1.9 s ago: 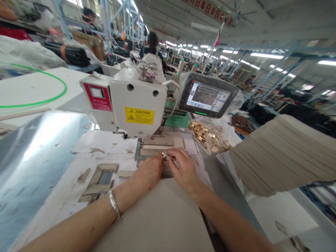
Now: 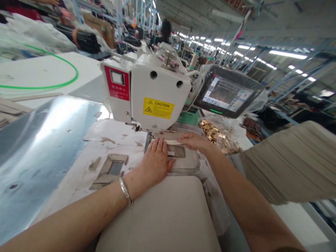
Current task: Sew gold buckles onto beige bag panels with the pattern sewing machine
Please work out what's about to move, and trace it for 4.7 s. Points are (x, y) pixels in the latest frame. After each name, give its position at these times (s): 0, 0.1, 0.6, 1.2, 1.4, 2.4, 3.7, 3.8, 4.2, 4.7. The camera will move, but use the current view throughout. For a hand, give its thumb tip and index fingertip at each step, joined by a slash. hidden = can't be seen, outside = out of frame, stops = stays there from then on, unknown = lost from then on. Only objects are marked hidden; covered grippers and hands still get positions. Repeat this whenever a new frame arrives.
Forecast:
gold buckle: (179, 141) (178, 141) (184, 143) (184, 146) stops
narrow beige strap: (171, 142) (171, 142) (173, 143) (174, 144) (175, 144) (175, 143) (176, 144) (176, 143) (164, 142) (163, 142)
left hand: (172, 159)/(166, 143) (172, 159)/(166, 143) (171, 157)/(167, 146) (174, 158)/(172, 147) (175, 157)/(171, 147) (174, 156)/(172, 146) (174, 156)/(172, 147) (174, 156)/(172, 146) (177, 156)/(184, 148) (181, 159)/(178, 151)
right hand: (174, 141)/(183, 143) (173, 141)/(182, 144) (180, 144)/(186, 146) (178, 146)/(185, 148) (181, 146)/(186, 148) (184, 144)/(186, 143) (183, 146)/(187, 144) stops

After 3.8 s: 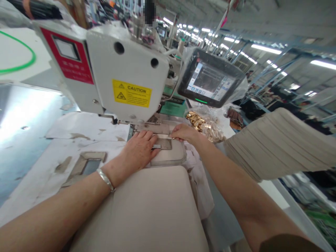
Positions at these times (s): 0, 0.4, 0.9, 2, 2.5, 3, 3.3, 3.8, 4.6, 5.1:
beige bag panel: (163, 149) (163, 149) (163, 149) (146, 150) (127, 150) (137, 144) (148, 145) (158, 145) (160, 143) (197, 175)
gold buckle: (172, 137) (172, 137) (172, 139) (160, 137) (141, 136) (151, 133) (163, 134) (171, 134) (174, 136) hidden
narrow beige strap: (162, 136) (149, 135) (148, 135) (144, 135) (123, 133) (134, 131) (146, 132) (154, 133) (155, 134) hidden
left hand: (160, 149)/(158, 139) (163, 149)/(170, 140) (168, 151)/(164, 143) (135, 146)/(130, 142) (114, 146)/(103, 142) (123, 143)/(119, 138) (126, 142)/(127, 142) (143, 167)/(142, 166) (149, 179)/(152, 172) (154, 179)/(150, 184)
right hand: (169, 139)/(173, 136) (170, 139)/(172, 139) (170, 139)/(171, 141) (160, 137)/(160, 139) (139, 136)/(141, 137) (150, 133)/(151, 134) (162, 133)/(163, 134) (171, 134)/(172, 135) (175, 136)/(177, 138) unknown

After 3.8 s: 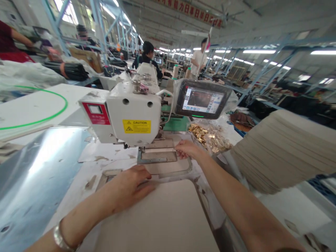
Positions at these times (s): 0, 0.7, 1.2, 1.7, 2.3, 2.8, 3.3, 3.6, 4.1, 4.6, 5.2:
beige bag panel: (164, 162) (165, 161) (199, 188) outside stops
beige bag panel: (158, 220) (158, 220) (158, 220) (164, 240) (184, 158) (166, 160) stops
left hand: (151, 185)/(151, 184) (158, 196)/(160, 189) (162, 195)/(160, 201) (165, 194)/(160, 195) (171, 201)/(171, 185) (170, 200)/(161, 180) (164, 194)/(155, 179) (165, 194)/(159, 182) (165, 194)/(158, 181) (166, 193)/(164, 186) (166, 193)/(161, 191)

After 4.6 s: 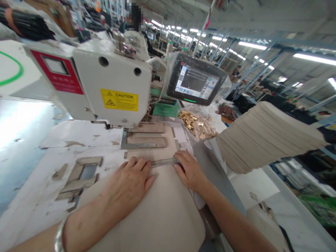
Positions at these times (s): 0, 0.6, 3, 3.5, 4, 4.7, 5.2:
gold buckle: hidden hidden (174, 139) (163, 144) (161, 147) (163, 144) (166, 134)
narrow beige strap: hidden hidden hidden (143, 144) (139, 143) (134, 141) (155, 135)
right hand: (176, 165)/(172, 158) (174, 167)/(168, 157) (175, 135)/(176, 136) (162, 142)/(162, 145) (165, 150)/(158, 136) (160, 141)/(167, 146) (157, 132)/(165, 133)

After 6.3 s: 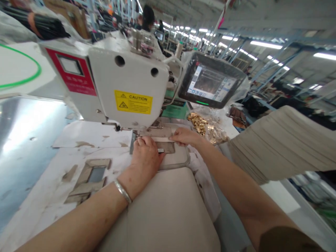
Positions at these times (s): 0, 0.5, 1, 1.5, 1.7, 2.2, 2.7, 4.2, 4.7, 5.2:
beige bag panel: (166, 150) (166, 150) (166, 150) (166, 150) (166, 150) (166, 150) (166, 150) (150, 154) (126, 154) (142, 150)
gold buckle: (172, 139) (173, 141) (175, 137) (174, 139) (174, 139) (174, 141) (173, 141) (161, 140) (142, 139) (155, 136)
narrow beige strap: (161, 139) (162, 140) (163, 138) (163, 139) (163, 139) (163, 140) (151, 139) (143, 139) (122, 138) (138, 135)
left hand: (163, 152)/(150, 141) (165, 153)/(151, 143) (164, 153)/(151, 144) (163, 152)/(151, 143) (164, 153)/(151, 144) (162, 153)/(152, 144) (174, 151)/(173, 145) (133, 150)/(123, 140) (109, 146)/(99, 139) (125, 144)/(117, 139)
right hand: (169, 140)/(176, 142) (170, 140)/(176, 142) (172, 136)/(177, 137) (173, 137)/(176, 136) (173, 137)/(176, 136) (172, 139)/(176, 140) (174, 140)/(175, 141) (161, 141)/(163, 143) (142, 141)/(144, 141) (155, 136)/(156, 138)

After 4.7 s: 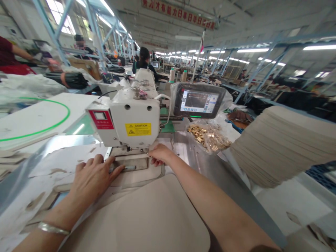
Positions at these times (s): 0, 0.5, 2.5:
beige bag panel: (136, 169) (149, 164) outside
beige bag panel: (142, 218) (142, 218) (159, 227)
gold buckle: (149, 155) (160, 151) outside
narrow beige strap: (132, 157) (145, 152) outside
left hand: (123, 164)/(115, 159) (135, 161)/(128, 158) (167, 198)/(178, 177)
right hand: (149, 157)/(151, 157) (160, 151)/(161, 152) outside

